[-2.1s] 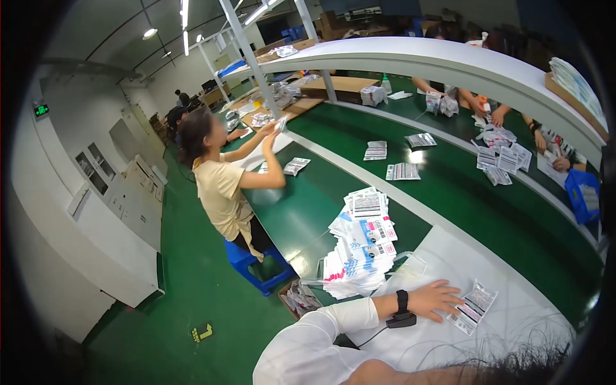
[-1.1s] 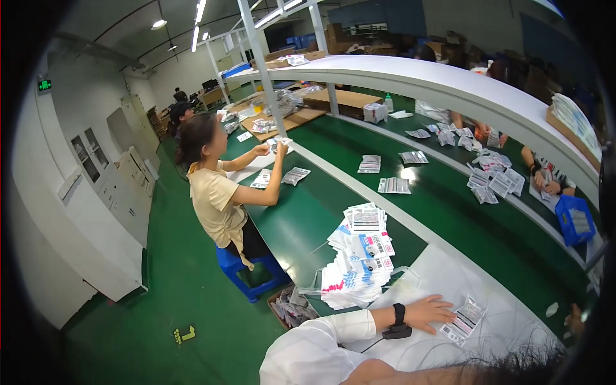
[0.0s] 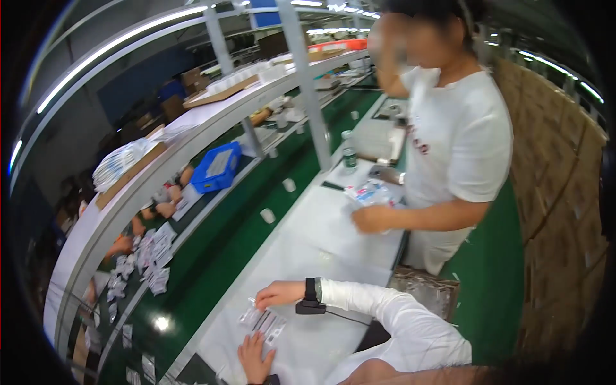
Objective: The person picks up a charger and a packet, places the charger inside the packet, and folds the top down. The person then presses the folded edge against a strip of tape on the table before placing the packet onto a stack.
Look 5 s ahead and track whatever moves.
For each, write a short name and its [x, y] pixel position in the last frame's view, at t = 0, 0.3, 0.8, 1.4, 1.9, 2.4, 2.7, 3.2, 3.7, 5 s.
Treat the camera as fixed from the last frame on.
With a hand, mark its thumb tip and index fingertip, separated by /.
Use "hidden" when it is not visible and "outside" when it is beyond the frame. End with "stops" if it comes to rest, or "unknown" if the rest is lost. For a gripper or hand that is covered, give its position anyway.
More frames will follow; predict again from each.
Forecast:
printed plastic packet: [263, 322] [264, 321] [259, 321] [254, 320] [250, 322] [200, 300] stops
printed plastic packet: hidden hidden hidden hidden hidden hidden hidden hidden [236, 320] [271, 324]
left hand: [276, 354]/[259, 336] [276, 351]/[260, 334] [275, 344]/[262, 331] [266, 342]/[263, 332] [259, 345]/[255, 339] [258, 342]/[253, 335] [211, 379]/[204, 377] outside [240, 337]/[235, 333] [284, 333]/[280, 328]
right hand: [264, 309]/[262, 310] [279, 311]/[270, 311] [289, 319]/[272, 313] [290, 308]/[277, 313] [273, 303]/[261, 295] [259, 295]/[248, 281] [269, 305]/[256, 294] [265, 310]/[254, 298] [258, 315]/[251, 313] [275, 322]/[268, 325]

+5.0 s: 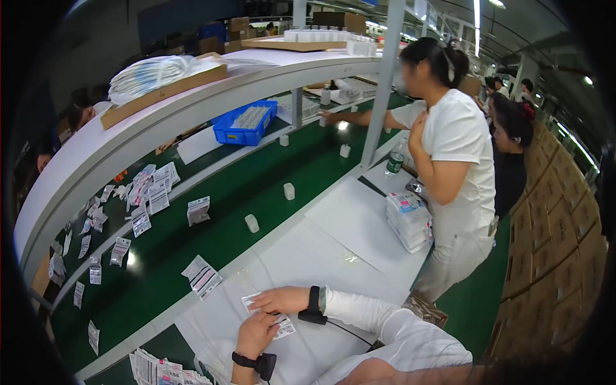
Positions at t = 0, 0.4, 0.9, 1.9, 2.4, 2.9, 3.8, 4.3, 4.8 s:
small white charger: [252, 223] [252, 223] [252, 223] [252, 223] [252, 223] [252, 223] [252, 223] [228, 245] [206, 265]
left hand: [278, 327]/[276, 320] [272, 334]/[272, 329] [278, 341]/[281, 329] [292, 348]/[291, 337] [305, 346]/[306, 334] [311, 331]/[313, 317] [266, 326]/[267, 313] [262, 330]/[267, 314] [262, 329]/[267, 315]
right hand: [270, 312]/[261, 313] [265, 315]/[249, 312] [264, 325]/[242, 310] [276, 323]/[256, 311] [277, 324]/[257, 313] [284, 331]/[255, 309] [289, 334]/[249, 305] [218, 259]/[201, 256] [222, 270]/[209, 264]

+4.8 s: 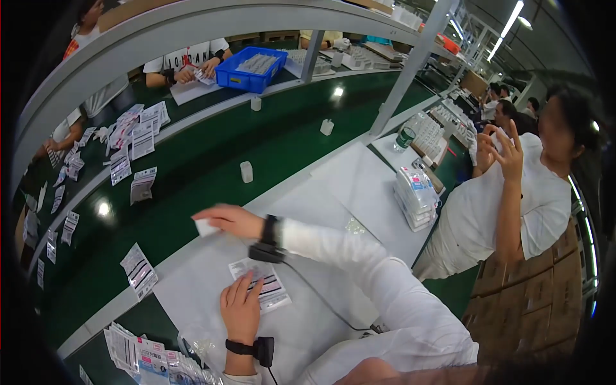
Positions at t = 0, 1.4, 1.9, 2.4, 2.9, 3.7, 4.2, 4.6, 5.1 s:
printed plastic packet: [260, 283] [246, 276] [247, 272] [251, 277] [260, 281] [262, 279] [260, 277] [263, 279] [251, 278]
small white charger: [206, 226] [270, 281] hidden hidden hidden hidden hidden hidden hidden
left hand: [254, 300]/[261, 284] [260, 291]/[259, 276] [254, 277]/[254, 270] [241, 279]/[240, 273] [258, 313]/[252, 293] [270, 319]/[264, 298] [266, 314]/[260, 295] [268, 312]/[263, 292] [243, 323]/[243, 303]
right hand: [213, 228]/[197, 220] [270, 290]/[265, 270] [266, 275]/[257, 263] [271, 283]/[262, 270] [292, 287]/[274, 276] [272, 304]/[271, 299] [268, 300]/[269, 294] [293, 287]/[295, 282] [389, 287]/[391, 286]

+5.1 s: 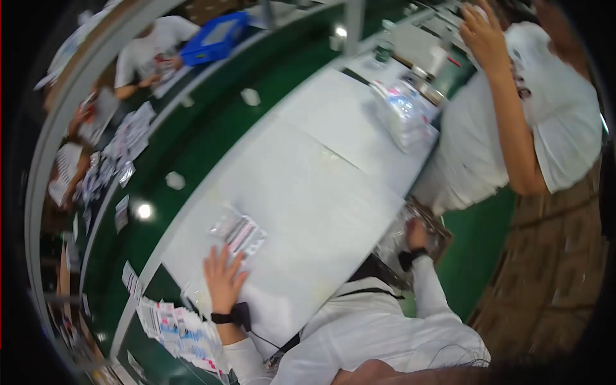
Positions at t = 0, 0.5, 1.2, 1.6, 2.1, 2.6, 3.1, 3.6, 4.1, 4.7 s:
printed plastic packet: [239, 231] [239, 237] [228, 241] [225, 243] [202, 218] [184, 177] stops
printed plastic packet: hidden hidden hidden hidden hidden [164, 293] [265, 230] [254, 225] [249, 231] [257, 222]
left hand: [245, 276]/[242, 256] [247, 275]/[231, 250] [249, 255]/[240, 242] [241, 256]/[237, 249] [185, 316]/[178, 312] [184, 305]/[175, 300] [271, 277]/[269, 265] [269, 236]/[259, 225] [264, 269]/[265, 256] [257, 231]/[257, 219]
right hand: [406, 224]/[409, 222] [376, 252]/[366, 250] [271, 229]/[254, 221] [271, 215]/[265, 217] [231, 191]/[204, 177] [245, 240]/[225, 221] [252, 215]/[235, 208] [262, 213]/[247, 215] [270, 239]/[241, 227] [265, 229]/[240, 213]

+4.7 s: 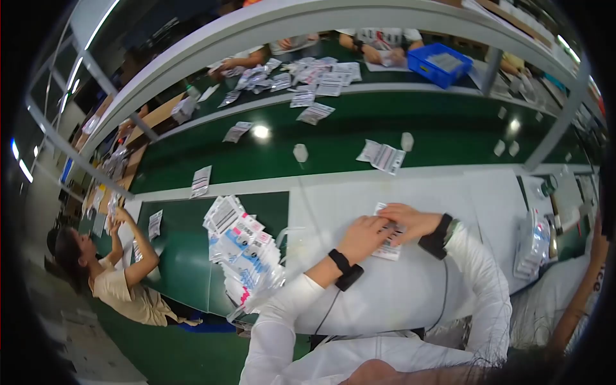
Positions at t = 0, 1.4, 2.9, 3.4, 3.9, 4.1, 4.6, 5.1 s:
small white charger: [300, 153] [397, 252] hidden hidden hidden hidden hidden hidden
left hand: [382, 238]/[390, 230] [382, 245]/[390, 237] [367, 231]/[371, 226] [354, 255]/[366, 243] [361, 271]/[368, 252] [363, 271]/[368, 252] [362, 268]/[369, 250] [360, 266]/[369, 249]
right hand: [391, 243]/[379, 214] [404, 257]/[402, 238] [390, 244]/[389, 231] [401, 253]/[395, 236] [371, 262]/[373, 256] [371, 263]/[374, 257] [371, 261]/[373, 256] [378, 263]/[381, 258]

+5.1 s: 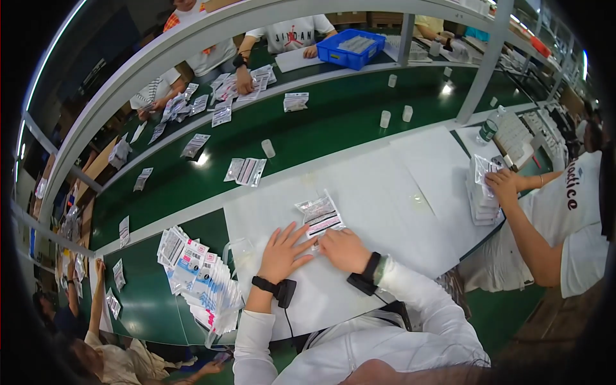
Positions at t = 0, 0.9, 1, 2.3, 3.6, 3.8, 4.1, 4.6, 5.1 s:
printed plastic packet: [321, 218] [322, 222] [319, 223] [328, 218] [310, 146] stops
small white charger: [268, 148] [268, 148] [268, 148] [268, 148] [268, 148] [268, 148] [268, 148] [268, 148] [224, 163]
left hand: [310, 258]/[314, 239] [312, 258]/[308, 231] [311, 258]/[308, 231] [208, 261]/[202, 256] [324, 236]/[325, 228] [328, 240]/[332, 233] [323, 267]/[329, 259] [320, 242]/[324, 232] [335, 238]/[342, 226]
right hand: [326, 250]/[328, 244] [434, 277]/[413, 272] [413, 268]/[393, 258] [330, 204]/[309, 185] [327, 210]/[313, 198] [333, 216]/[321, 212] [336, 233]/[318, 224] [340, 250]/[311, 216] [235, 170]/[224, 161]

